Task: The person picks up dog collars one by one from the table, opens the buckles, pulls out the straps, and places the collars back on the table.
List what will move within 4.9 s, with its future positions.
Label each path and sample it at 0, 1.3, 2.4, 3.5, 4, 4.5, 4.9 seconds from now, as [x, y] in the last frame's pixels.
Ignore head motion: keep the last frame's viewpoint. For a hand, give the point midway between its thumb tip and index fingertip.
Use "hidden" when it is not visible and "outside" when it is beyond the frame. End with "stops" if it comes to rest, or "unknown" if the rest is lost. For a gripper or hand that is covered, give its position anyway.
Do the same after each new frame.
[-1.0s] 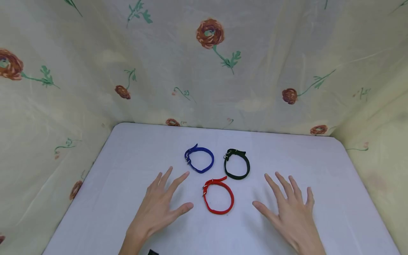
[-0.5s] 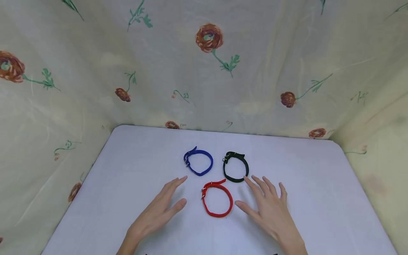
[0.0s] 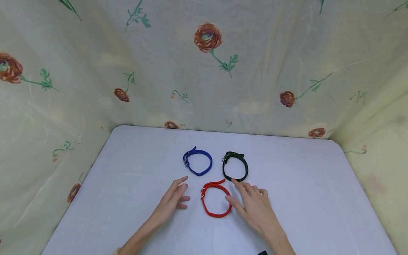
red dog collar: [216, 199] [215, 204] [222, 221] [226, 221] [227, 220] [225, 223] [226, 223]
left hand: [197, 177] [206, 185] [224, 207] [224, 204] [223, 202] [226, 206] [224, 205]
right hand: [235, 184] [230, 194] [222, 206] [228, 204] [228, 201] [224, 206] [226, 205]

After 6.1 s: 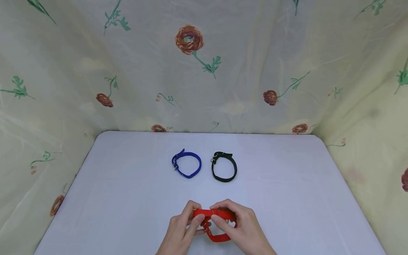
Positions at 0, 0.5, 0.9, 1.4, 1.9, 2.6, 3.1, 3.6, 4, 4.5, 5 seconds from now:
red dog collar: [216, 224] [218, 222] [219, 224] [215, 223] [211, 225] [210, 228] [209, 224] [209, 226] stops

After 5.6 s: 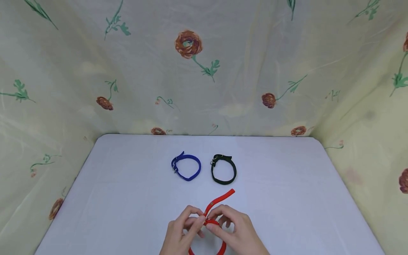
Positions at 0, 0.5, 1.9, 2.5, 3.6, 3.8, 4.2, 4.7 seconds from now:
right hand: [213, 213] [218, 210] [221, 205] [220, 206] [220, 210] [223, 207] [222, 208] [220, 210]

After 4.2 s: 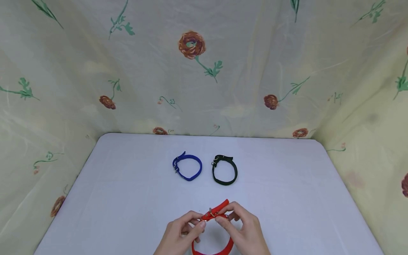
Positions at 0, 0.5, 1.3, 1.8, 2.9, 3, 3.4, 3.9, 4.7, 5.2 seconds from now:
red dog collar: [212, 232] [210, 233] [213, 233] [213, 230] [213, 230] [213, 230] [212, 231] [216, 237] [220, 218] [222, 201]
left hand: [215, 214] [213, 213] [215, 213] [214, 211] [214, 215] [214, 215] [216, 215] [208, 212] [175, 195] [168, 187]
right hand: [223, 208] [220, 211] [221, 211] [229, 204] [227, 206] [226, 206] [222, 210] [236, 200] [282, 179] [290, 174]

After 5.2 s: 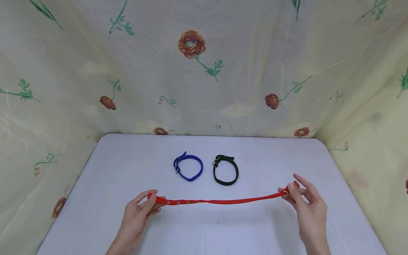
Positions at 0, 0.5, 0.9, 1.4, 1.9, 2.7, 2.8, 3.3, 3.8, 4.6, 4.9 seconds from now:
red dog collar: [223, 202] [220, 199] [216, 196] stops
left hand: [169, 188] [170, 190] [168, 190] [171, 190] [170, 191] [172, 186] [173, 182] [203, 168] [222, 161] [225, 163] [222, 166]
right hand: [292, 174] [286, 177] [280, 180] [275, 186] [274, 188] [275, 187] [276, 186] [266, 170] [244, 162] [241, 165] [242, 167]

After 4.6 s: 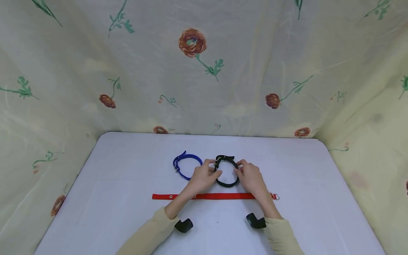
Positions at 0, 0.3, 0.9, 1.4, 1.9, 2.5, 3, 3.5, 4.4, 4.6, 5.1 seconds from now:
dark green dog collar: [227, 171] [227, 175] [220, 200] [218, 214] [217, 214] [218, 221] [222, 224] stops
left hand: [225, 163] [222, 165] [216, 186] [213, 197] [213, 196] [219, 206] [220, 209] [214, 206] [218, 206] [215, 204] [209, 203]
right hand: [241, 165] [241, 167] [235, 188] [232, 201] [231, 201] [219, 205] [218, 206] [221, 204] [217, 207] [218, 205] [222, 205]

